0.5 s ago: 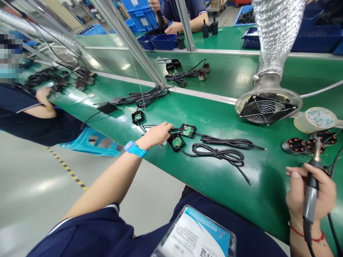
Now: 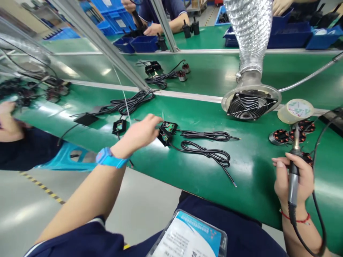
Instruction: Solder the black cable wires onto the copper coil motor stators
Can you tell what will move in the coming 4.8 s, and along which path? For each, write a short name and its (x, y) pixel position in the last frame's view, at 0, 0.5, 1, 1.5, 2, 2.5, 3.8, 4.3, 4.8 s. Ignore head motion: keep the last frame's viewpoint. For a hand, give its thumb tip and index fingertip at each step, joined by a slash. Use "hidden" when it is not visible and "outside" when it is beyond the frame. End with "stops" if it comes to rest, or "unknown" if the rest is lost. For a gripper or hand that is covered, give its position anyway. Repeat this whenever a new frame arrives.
soldering iron: (294, 170) (278, 174) (287, 174) (287, 171) (282, 147) (264, 154) (255, 156) (253, 156) (266, 157)
black coiled cable with circuit housing: (204, 136) (205, 135) (205, 135) (216, 136) (207, 157) (206, 158) (206, 158) (206, 158) (194, 149)
copper coil motor stator: (279, 137) (279, 137) (279, 137) (279, 137) (275, 141) (249, 150) (247, 150) (248, 150) (253, 149)
thin silver solder wire: (126, 104) (178, 105) (170, 105) (174, 96) (174, 96) (175, 101) (188, 102) stops
left hand: (159, 130)/(164, 122) (220, 173)/(222, 176) (210, 153)/(212, 155) (219, 134)/(216, 139) (216, 156)/(208, 157) (242, 131)/(233, 142) (243, 145)/(239, 149) (241, 155)/(236, 159) (223, 173)/(223, 171)
right hand: (275, 163)/(283, 154) (257, 166)/(265, 153) (261, 156)/(279, 150) (270, 164)/(274, 154) (274, 145)/(275, 137) (259, 157)/(254, 140) (242, 155)/(245, 143) (243, 156)/(244, 143) (251, 156)/(260, 138)

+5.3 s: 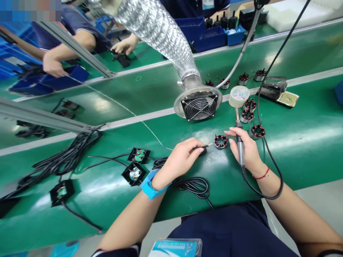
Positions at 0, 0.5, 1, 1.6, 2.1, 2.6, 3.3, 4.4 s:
soldering iron: (240, 143) (228, 147) (231, 148) (229, 149) (243, 151) (241, 156) (239, 156) (226, 139)
black coiled cable with circuit housing: (166, 163) (183, 161) (182, 161) (181, 162) (191, 158) stops
left hand: (203, 149)/(205, 151) (203, 151)/(205, 156) (204, 147)/(209, 153) (213, 153)/(209, 158) (208, 136)/(208, 139) stops
right hand: (231, 141)/(228, 130) (213, 149)/(214, 133) (213, 148)/(218, 132) (213, 153)/(215, 137) (227, 144)/(227, 130) (227, 152)/(226, 145) (226, 153)/(224, 145) (218, 135)/(215, 126)

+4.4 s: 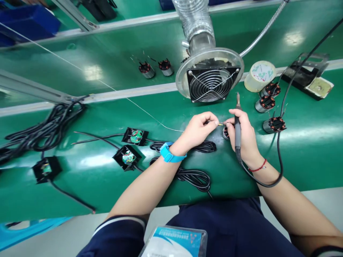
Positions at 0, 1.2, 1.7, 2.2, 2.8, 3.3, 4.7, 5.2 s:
soldering iron: (237, 130) (249, 130) (249, 129) (248, 129) (248, 130) (246, 133) hidden hidden
black coiled cable with circuit housing: (190, 148) (183, 148) stops
bunch of copper coil motor stators: (157, 69) (157, 74) (159, 73) (174, 69) (165, 72) (155, 73) (282, 118) (283, 110)
thin silver solder wire: (129, 100) (129, 100) (129, 100) (129, 100) (129, 100) (129, 100) (129, 100) (110, 100)
left hand: (218, 122)/(217, 126) (138, 63)/(133, 61) (148, 68)/(142, 62) (171, 73)/(165, 46) (160, 73)/(166, 64) (153, 77)/(161, 72) (284, 121)/(285, 119) (184, 103)/(178, 98)
right hand: (227, 125)/(226, 113) (238, 129)/(239, 119) (236, 130)/(238, 121) stops

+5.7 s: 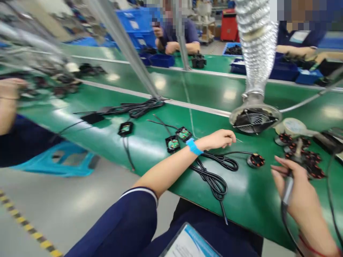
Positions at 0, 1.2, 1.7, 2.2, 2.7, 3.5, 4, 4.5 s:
soldering iron: (290, 178) (271, 168) (273, 169) (269, 169) (263, 167) (266, 162) (283, 188) (279, 197)
thin silver solder wire: (190, 114) (202, 118) stops
left hand: (231, 141)/(235, 144) (252, 156)/(251, 157) (252, 156)/(253, 159) (249, 157)/(248, 159) (244, 154)/(244, 156) (243, 153)/(241, 154) (245, 156)/(244, 157) (244, 155)/(244, 156)
right hand: (272, 173)/(278, 160) (255, 160)/(266, 152) (257, 160)/(268, 152) (254, 159)/(265, 152) (248, 161)/(256, 153) (253, 158)/(259, 147) (268, 178)/(275, 168) (262, 184)/(264, 176)

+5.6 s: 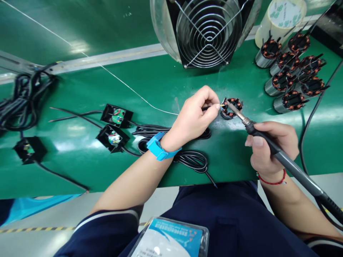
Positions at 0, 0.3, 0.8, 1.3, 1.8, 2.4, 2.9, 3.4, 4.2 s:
soldering iron: (273, 148) (273, 148) (277, 150) (261, 153) (280, 151) (245, 118) (246, 119) (243, 120) (273, 129)
left hand: (217, 106)/(216, 107) (217, 105)/(216, 107) (216, 104)/(216, 107) (216, 104)/(217, 107) (214, 104)/(215, 106) (220, 107)/(218, 111) (222, 108)/(220, 108) (221, 106)/(217, 114) (224, 109)/(219, 115)
right hand: (249, 138)/(253, 126) (250, 138)/(253, 126) (256, 139)/(257, 128) (234, 135)/(234, 132) (262, 144)/(264, 132) (226, 110)/(229, 87) (228, 112)/(229, 91) (227, 119)/(224, 99) (250, 114)/(253, 90)

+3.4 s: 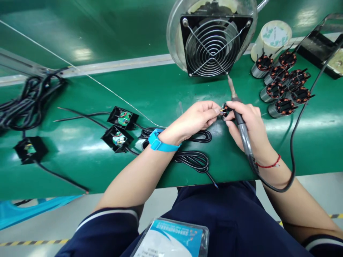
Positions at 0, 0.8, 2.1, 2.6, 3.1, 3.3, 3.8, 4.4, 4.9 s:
soldering iron: (241, 123) (267, 130) (264, 154) (262, 139) (244, 116) (244, 114) (243, 114) (250, 123) (241, 116)
black coiled cable with circuit housing: (180, 136) (182, 136) (180, 136) (181, 135) (182, 136) (181, 137) (179, 137) (185, 137) (186, 137)
copper coil motor stator: (226, 111) (230, 113) (230, 113) (230, 113) (229, 113) (229, 113) (227, 117) stops
left hand: (221, 111)/(218, 117) (224, 113)/(219, 118) (222, 113)/(221, 116) (223, 111)/(221, 116) (222, 112)/(219, 116) (221, 111)/(220, 116) (223, 111)/(218, 116) (225, 112)/(220, 116) (227, 114)/(217, 116)
right hand: (227, 122)/(224, 103) (247, 117)/(249, 97) (245, 146)/(246, 135) (244, 133)/(251, 115) (235, 118)/(229, 104) (235, 114)/(228, 101) (231, 119)/(227, 98) (231, 117)/(239, 99) (231, 117)/(225, 101)

